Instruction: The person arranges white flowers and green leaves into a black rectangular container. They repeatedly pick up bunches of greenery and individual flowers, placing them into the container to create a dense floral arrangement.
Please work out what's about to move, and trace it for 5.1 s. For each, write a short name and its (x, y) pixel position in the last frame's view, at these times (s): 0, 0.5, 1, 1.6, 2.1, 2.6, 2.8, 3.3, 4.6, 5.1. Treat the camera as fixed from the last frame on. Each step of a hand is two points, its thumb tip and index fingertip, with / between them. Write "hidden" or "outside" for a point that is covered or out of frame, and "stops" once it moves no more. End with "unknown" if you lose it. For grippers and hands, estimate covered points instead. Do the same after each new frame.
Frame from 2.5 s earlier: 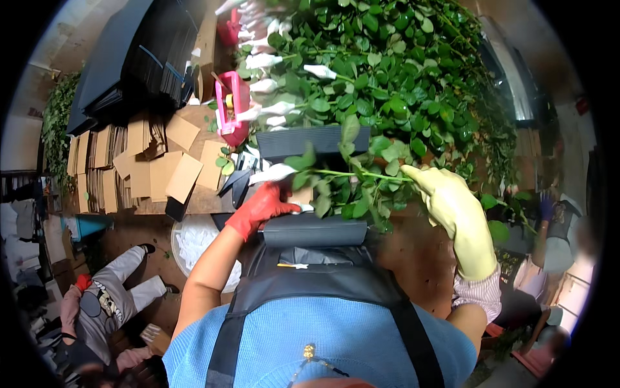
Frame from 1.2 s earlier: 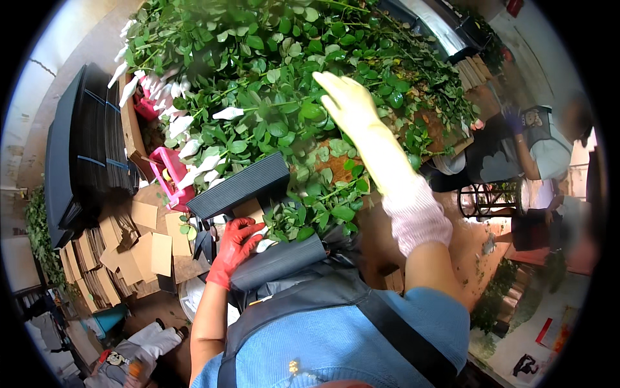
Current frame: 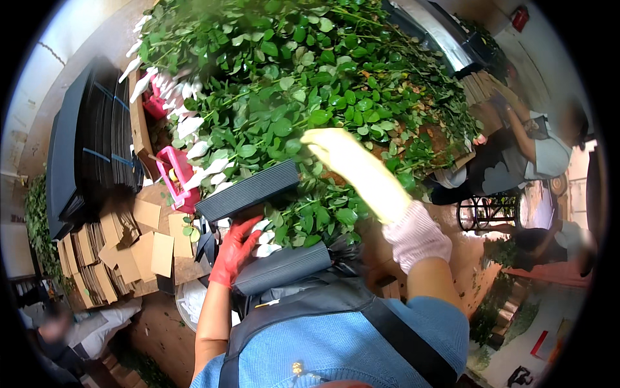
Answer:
leafy rose stem with white netted bud: (257, 134) (233, 100) (275, 211) (311, 199) hidden hidden hidden hidden hidden hidden
leafy rose stem with white netted bud: hidden hidden hidden hidden (254, 67) (267, 117) (272, 120) (310, 190) hidden hidden
left hand: (262, 237)/(261, 219) (262, 233)/(262, 220) (261, 230)/(260, 215) (262, 232)/(253, 213) (261, 234)/(251, 215) (264, 232)/(258, 213) (264, 230)/(257, 212) (267, 227)/(257, 208) (241, 216)/(240, 210) (249, 221)/(249, 221)
right hand: (316, 146)/(312, 139) (311, 108)/(296, 103) (336, 159)/(325, 153) (342, 169)/(335, 151) (302, 70)/(289, 46) (329, 129)/(320, 126) (339, 115)/(332, 111) (373, 158)/(365, 146) (287, 205)/(285, 190) (291, 207)/(287, 187)

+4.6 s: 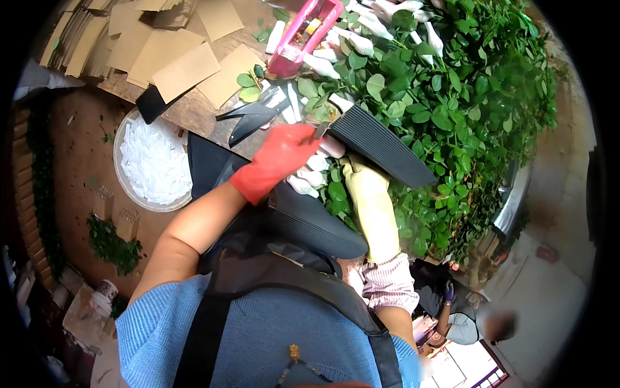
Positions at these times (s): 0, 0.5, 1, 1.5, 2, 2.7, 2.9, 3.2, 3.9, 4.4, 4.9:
bunch of white net bud sleeves: hidden (311, 157) (302, 154) (285, 161) (288, 158) (292, 170) (290, 172) (284, 169) (294, 163) hidden hidden
left hand: (317, 135)/(319, 126) (315, 145)/(307, 141) (309, 158)/(301, 153) (293, 169)/(282, 158) (296, 160)/(288, 154) (294, 181)/(290, 164) (292, 186)/(288, 170) (291, 179)/(288, 179) (297, 172)/(289, 158) (195, 163)/(189, 136) (293, 187)/(301, 140)
right hand: (340, 161)/(347, 146) (340, 166)/(353, 148) (336, 173)/(351, 154) (329, 184)/(351, 160) (326, 187)/(355, 171) (321, 202)/(327, 196) (319, 201)/(326, 196) (313, 191)/(320, 190) (322, 196)/(320, 190) (325, 196)/(322, 193) (320, 189)/(325, 182)

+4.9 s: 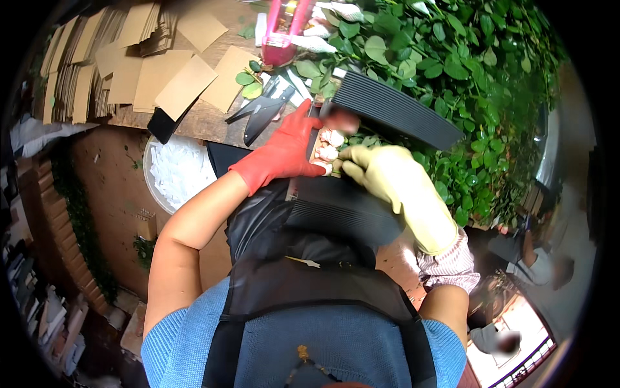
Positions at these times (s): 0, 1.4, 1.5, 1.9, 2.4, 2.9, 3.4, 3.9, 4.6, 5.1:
left hand: (321, 172)/(318, 122) (331, 149)/(327, 132) (331, 148)/(327, 132) (332, 143)/(318, 110) (334, 136)/(321, 119) (333, 142)/(322, 123) (333, 133)/(318, 115) outside unknown
right hand: (346, 169)/(350, 160) (361, 165)/(356, 138) (349, 141)/(356, 123) (342, 138)/(346, 129) (360, 139)/(348, 123) (355, 143)/(341, 126) (341, 198)/(329, 160) (348, 202)/(348, 164) (416, 189)/(388, 120) (391, 171)/(391, 179)

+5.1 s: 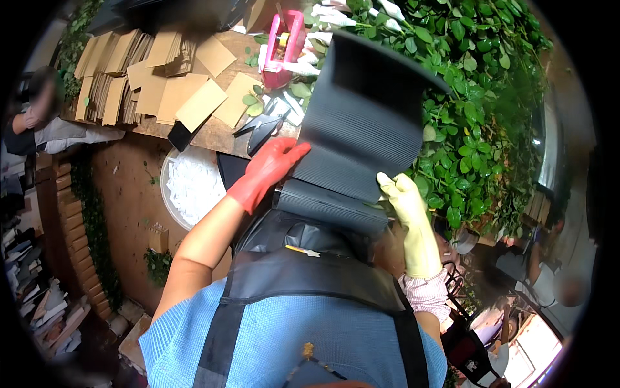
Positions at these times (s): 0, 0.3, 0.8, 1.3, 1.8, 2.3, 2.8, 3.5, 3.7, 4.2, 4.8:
black corrugated sheet: (363, 121) (364, 106) (370, 109) (360, 108) (384, 101) (373, 96) (376, 92) (368, 101) (366, 101) (367, 100) (364, 96)
brown cardboard piece: (201, 105) (201, 105) (201, 105) (201, 105) (203, 107) (233, 127) (221, 71) (335, 159) (330, 158) (325, 156) (334, 167)
left hand: (310, 147)/(300, 152) (306, 158)/(286, 160) (333, 174)/(351, 143) (338, 174)/(353, 142) (343, 165)/(354, 139) (335, 152)/(345, 131) (339, 156)/(354, 141) (333, 169)/(348, 145) (333, 169)/(346, 149) (287, 150)/(297, 136) (319, 181)/(342, 146)
right hand: (378, 178)/(381, 187) (351, 183)/(350, 173) (350, 187)/(340, 181) (336, 129)/(340, 105) (212, 107)/(203, 90) (240, 123)/(241, 118) (245, 67)/(249, 73) (347, 155)/(351, 163) (344, 154)/(345, 161) (337, 153)/(336, 163) (343, 169)/(348, 178)

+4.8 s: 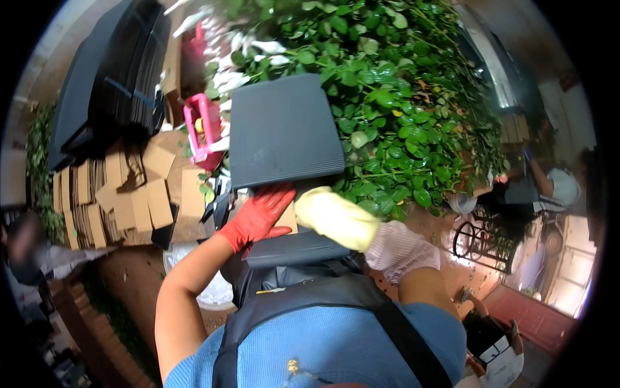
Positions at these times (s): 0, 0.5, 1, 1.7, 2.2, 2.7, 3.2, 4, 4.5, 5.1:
brown cardboard piece: (286, 217) (288, 215) (280, 203) (280, 203) (280, 203) (280, 203) (280, 203) (280, 203) (280, 203) hidden
leafy rose stem with white netted bud: hidden hidden (330, 31) (325, 222) (325, 222) (325, 222) (325, 222) (325, 222) hidden hidden
leafy rose stem with white netted bud: hidden hidden hidden (337, 76) (324, 178) (329, 207) (324, 207) (324, 207) hidden hidden
leafy rose stem with white netted bud: hidden hidden hidden hidden hidden hidden (340, 118) (326, 192) (325, 198) hidden
left hand: (288, 230)/(293, 190) (290, 229)/(292, 190) (286, 222)/(288, 198) (277, 236)/(284, 220) (281, 238)/(275, 200) (275, 238)/(278, 211) (276, 222)/(280, 211) (283, 222)/(271, 187) (282, 222)/(280, 197) (277, 211)/(275, 201)
right hand: (304, 210)/(313, 215) (360, 82)/(363, 60) (422, 90)/(399, 67) (368, 100)/(365, 86) (398, 159)/(385, 149) (374, 210)/(364, 196) (388, 146)/(371, 135) (384, 193)/(361, 187) (370, 201)/(354, 187) (416, 121)/(407, 108)

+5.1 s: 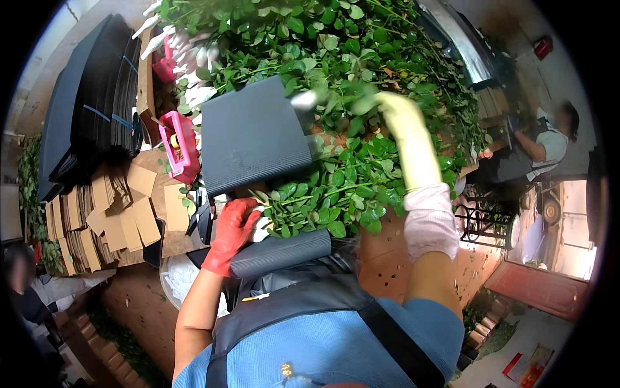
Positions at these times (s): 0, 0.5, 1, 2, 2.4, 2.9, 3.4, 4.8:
leafy rose stem with white netted bud: (344, 99) (289, 200) (303, 192) hidden hidden hidden hidden hidden
leafy rose stem with white netted bud: hidden hidden hidden (270, 93) (351, 43) (296, 189) (271, 193) hidden
left hand: (258, 216)/(255, 206) (256, 219)/(242, 194) (261, 220)/(250, 200) (258, 219)/(247, 202) (258, 215)/(246, 198) (262, 212)/(255, 192) (267, 212)/(258, 190) (249, 197)/(253, 203)
right hand: (387, 109)/(377, 97) (325, 184)/(333, 187) (331, 160)/(324, 152) (325, 99)/(315, 90) (407, 44)/(394, 36) (357, 172)/(345, 158) (274, 198)/(276, 179) (285, 191)/(283, 169)

